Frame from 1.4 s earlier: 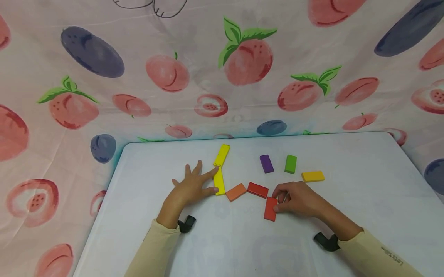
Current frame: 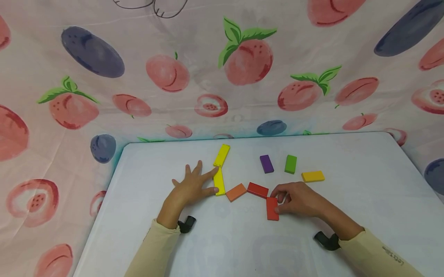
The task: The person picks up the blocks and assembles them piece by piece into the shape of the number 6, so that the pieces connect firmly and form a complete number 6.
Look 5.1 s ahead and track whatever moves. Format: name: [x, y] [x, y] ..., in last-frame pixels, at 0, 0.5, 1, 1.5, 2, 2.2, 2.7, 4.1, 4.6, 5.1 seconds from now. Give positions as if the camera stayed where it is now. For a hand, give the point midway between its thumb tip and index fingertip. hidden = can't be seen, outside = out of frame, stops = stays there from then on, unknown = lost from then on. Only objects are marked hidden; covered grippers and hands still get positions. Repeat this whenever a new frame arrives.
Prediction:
golden yellow rectangular block: [313, 176] [313, 176] [313, 176] [313, 176] [313, 176] [313, 176] [312, 176] [313, 186] [300, 194] [286, 200]
right hand: [273, 205] [274, 204] [274, 204] [277, 198] [291, 182] [297, 175] [308, 172] [308, 183] [299, 191] [287, 196]

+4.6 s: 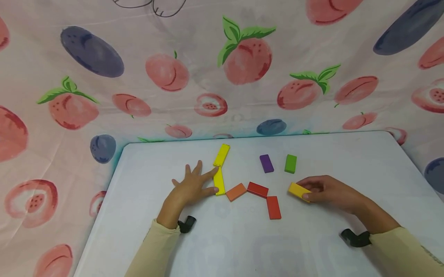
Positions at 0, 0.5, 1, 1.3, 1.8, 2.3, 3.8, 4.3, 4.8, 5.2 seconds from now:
golden yellow rectangular block: [300, 192] [286, 198] [279, 205] [275, 209] [268, 215] [266, 222] [265, 227] stops
right hand: [299, 190] [287, 194] [278, 204] [274, 208] [271, 214] [269, 222] [268, 228] [267, 229] [267, 228] [269, 218]

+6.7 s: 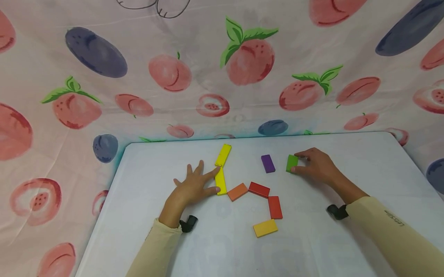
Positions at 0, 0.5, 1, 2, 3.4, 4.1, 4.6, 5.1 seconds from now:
green rectangular block: [292, 163] [292, 163] [289, 168] [269, 186] [242, 218] [240, 223] stops
right hand: [294, 163] [293, 163] [288, 164] [268, 180] [240, 213] [237, 218] stops

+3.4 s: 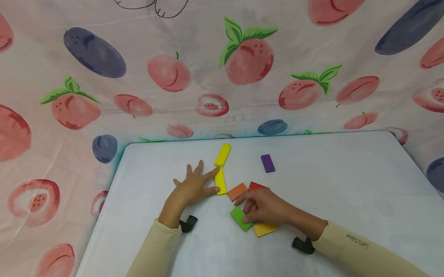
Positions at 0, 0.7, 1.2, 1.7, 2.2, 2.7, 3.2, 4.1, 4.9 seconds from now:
green rectangular block: [241, 219] [240, 223] [240, 224] stops
right hand: [240, 213] [237, 218] [237, 219] [237, 221] [237, 222] [238, 222] [238, 222] [255, 176] [269, 156]

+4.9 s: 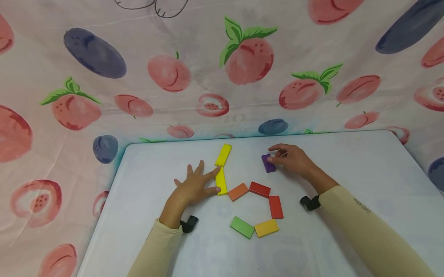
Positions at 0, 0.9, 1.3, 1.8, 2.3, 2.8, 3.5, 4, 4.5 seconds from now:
purple rectangular block: [268, 163] [269, 163] [272, 164] [260, 169] [248, 182] [236, 193] [231, 199] [227, 205] [227, 207]
right hand: [270, 156] [270, 160] [272, 160] [261, 164] [248, 177] [236, 188] [231, 196] [227, 201] [227, 203]

